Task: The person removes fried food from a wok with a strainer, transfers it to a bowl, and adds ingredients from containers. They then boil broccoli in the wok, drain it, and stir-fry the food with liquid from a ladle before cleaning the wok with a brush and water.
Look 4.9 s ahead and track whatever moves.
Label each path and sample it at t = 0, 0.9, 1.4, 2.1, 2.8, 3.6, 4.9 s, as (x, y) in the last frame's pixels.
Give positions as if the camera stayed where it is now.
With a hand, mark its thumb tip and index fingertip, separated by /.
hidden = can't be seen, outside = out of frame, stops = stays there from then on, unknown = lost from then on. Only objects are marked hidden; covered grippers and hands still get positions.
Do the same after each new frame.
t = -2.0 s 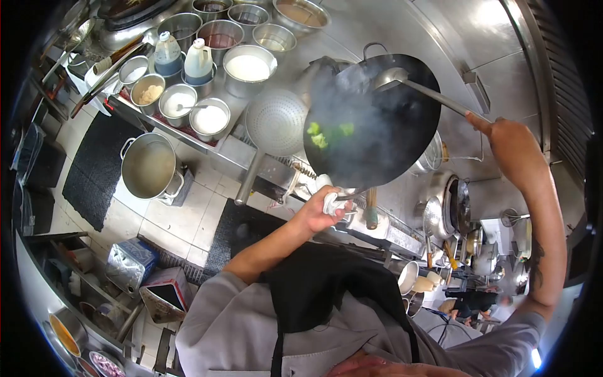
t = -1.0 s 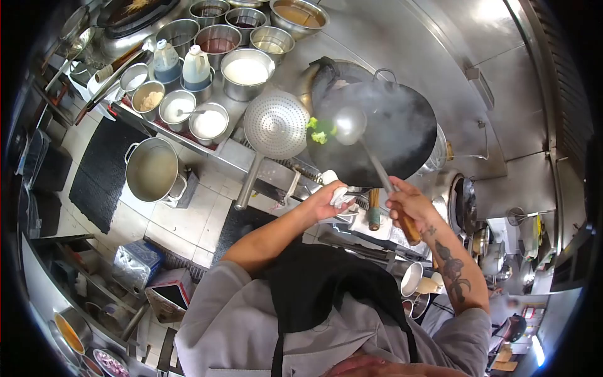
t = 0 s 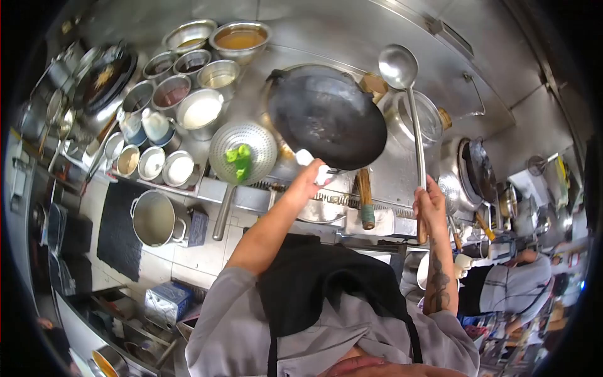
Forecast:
long metal ladle with wooden grip: (416, 127) (446, 138) (401, 156) (418, 133) (397, 187) (395, 191) (395, 191)
white cloth: (315, 168) (315, 161) (317, 162) (290, 208) (262, 228) stops
bamboo wok brush: (366, 199) (366, 199) (366, 199) (366, 199) (366, 199) (366, 194) (386, 121)
left hand: (323, 161)/(324, 163) (322, 156)/(322, 158) (324, 154)/(322, 157) (295, 198)/(295, 201) (271, 222)/(261, 217) (270, 222)/(261, 218) (271, 225)/(265, 221)
right hand: (418, 190)/(419, 176) (452, 151)/(449, 150) (425, 183)/(413, 177) (410, 179)/(419, 165) (392, 219)/(400, 208) (366, 210)/(375, 203) (410, 145)/(410, 131)

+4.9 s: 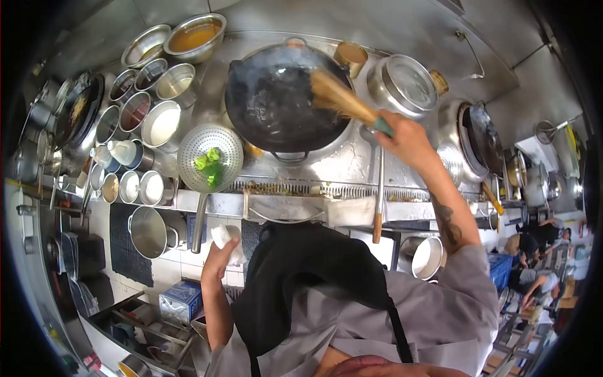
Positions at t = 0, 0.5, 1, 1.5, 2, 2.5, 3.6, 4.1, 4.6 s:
white cloth: (228, 243) (225, 281) (250, 204) (280, 158) (275, 157) stops
bamboo wok brush: (351, 104) (281, 124) (285, 126) (336, 89) (276, 114) (264, 90) (311, 87) (263, 82) (297, 91)
left hand: (235, 239)/(233, 233) (226, 273)/(224, 268) (235, 189)/(257, 192) (288, 152)/(290, 153) (284, 153)/(285, 155) stops
right hand: (381, 134)/(381, 115) (301, 126)/(300, 122) (305, 131)/(309, 126) (350, 111)/(352, 105) (292, 118)/(295, 110) (280, 100)/(283, 99) (323, 99)/(327, 94) (279, 98)/(284, 94) (310, 106)/(316, 103)

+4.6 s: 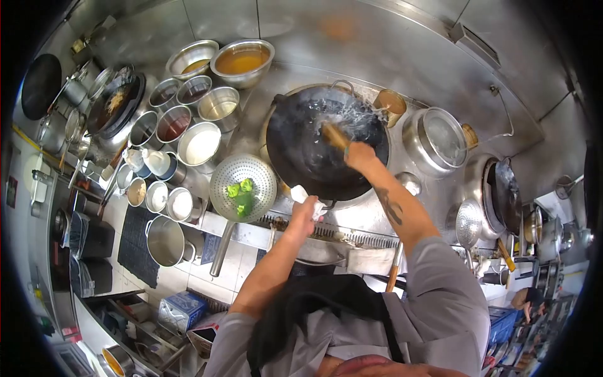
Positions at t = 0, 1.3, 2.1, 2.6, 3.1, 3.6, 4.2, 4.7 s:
white cloth: (308, 202) (309, 201) (308, 201) (304, 204) (305, 203) (288, 243) (251, 276) (244, 281)
bamboo wok brush: (337, 138) (362, 159) (371, 163) (313, 163) (367, 144) (309, 137) (357, 151) (357, 171)
left hand: (316, 197)/(316, 198) (316, 198)/(316, 198) (315, 198)/(315, 200) (310, 195)/(312, 200) (312, 199)/(312, 200) (285, 236)/(291, 237) (248, 271)/(255, 265) (230, 272)/(247, 269)
right hand: (349, 156)/(354, 153) (381, 170)/(384, 165) (389, 178)/(392, 170) (334, 175)/(338, 170) (382, 163)/(384, 159) (324, 157)/(328, 149) (370, 158)/(372, 153) (374, 175)/(376, 170)

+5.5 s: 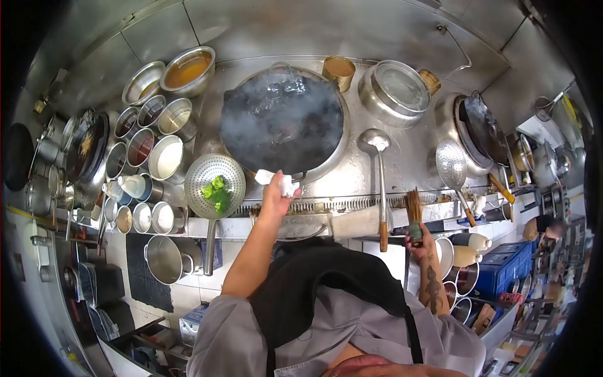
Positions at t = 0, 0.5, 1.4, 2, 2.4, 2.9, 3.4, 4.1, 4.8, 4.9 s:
black wok: (282, 123) (281, 130) (320, 115) (309, 114) (278, 128) (279, 127) (283, 121) stops
long metal ladle with wooden grip: (382, 185) (382, 185) (382, 185) (382, 185) (382, 185) (382, 183) (383, 182) (377, 91) (187, 79) (186, 82)
white cloth: (278, 182) (261, 195) (288, 171) (264, 169) (231, 183) (264, 187) (269, 177) (267, 195) (253, 208) (251, 210)
bamboo wok brush: (415, 218) (414, 176) (350, 103) (306, 164) (382, 147) (356, 193) stops
left hand: (276, 170)/(284, 173) (273, 192)/(271, 189) (317, 184)/(297, 159) (293, 182)/(271, 160) (252, 184)/(241, 176) (275, 184)/(272, 179) (278, 174)/(278, 172) (263, 188)/(265, 188) (244, 231)/(234, 214) (247, 234)/(233, 214)
right hand: (419, 221)/(410, 227) (425, 193)/(417, 193) (368, 110)/(357, 115) (337, 195)/(336, 169) (387, 174)/(391, 163) (375, 208)/(380, 203) (382, 226)/(390, 218) (373, 161)/(375, 157) (186, 95)/(189, 95) (185, 97)/(188, 98)

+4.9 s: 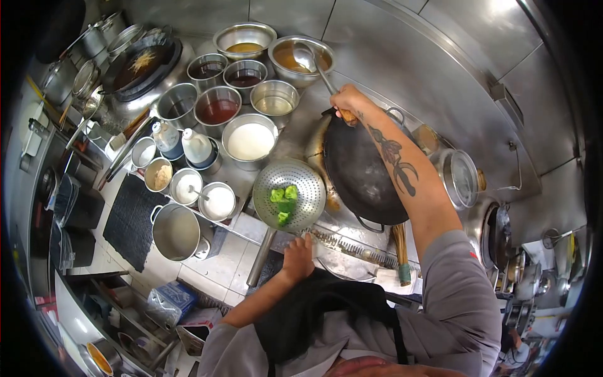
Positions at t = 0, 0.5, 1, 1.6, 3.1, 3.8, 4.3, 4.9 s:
long metal ladle with wooden grip: (326, 79) (409, 91) (481, 228) (465, 236) (382, 178) (308, 133) (344, 137) (485, 216)
white cloth: (323, 239) (313, 247) (307, 248) stops
left hand: (309, 259)/(304, 235) (323, 269)/(319, 251) (350, 298)/(349, 290) (363, 298)/(365, 291) (317, 287)/(311, 287) (245, 260)/(256, 261) (270, 254)/(272, 246) (286, 280)/(285, 268)
right hand: (331, 99)/(336, 103) (397, 99)/(398, 104) (436, 233)/(433, 223) (437, 265)/(435, 251) (360, 179)/(357, 173) (325, 148)/(322, 149) (342, 153)/(338, 152) (426, 211)/(415, 203)

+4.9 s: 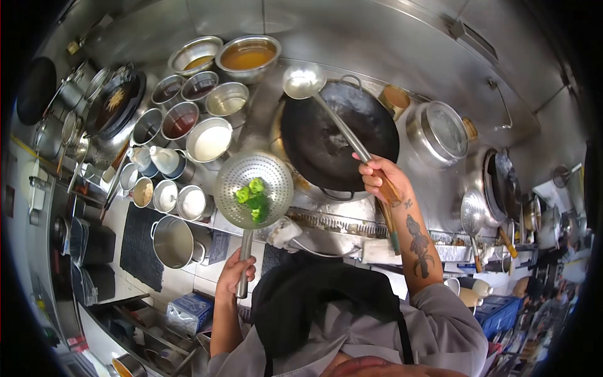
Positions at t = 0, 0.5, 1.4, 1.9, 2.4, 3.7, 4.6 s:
long metal ladle with wooden grip: (341, 126) (408, 162) (401, 183) (395, 190) (406, 167) (411, 194) (400, 177)
perforated strainer with metal handle: (253, 189) (279, 178) (318, 113) (251, 178) hidden (251, 180) (251, 180)
broccoli florets: (253, 198) (277, 188) (340, 141) stops
small steel bowl of fried food: hidden hidden hidden hidden outside outside (356, 121)
left hand: (252, 261)/(251, 250) (289, 264)/(287, 253) (311, 175)/(303, 156) (256, 247)/(257, 240) (236, 321)/(237, 316) outside (329, 132)/(326, 129)
right hand: (373, 164)/(359, 158) (412, 202)/(409, 192) (398, 234)/(398, 222) (397, 244)/(399, 233) (400, 211)/(401, 204) (412, 219)/(412, 212) (401, 218)/(401, 218)

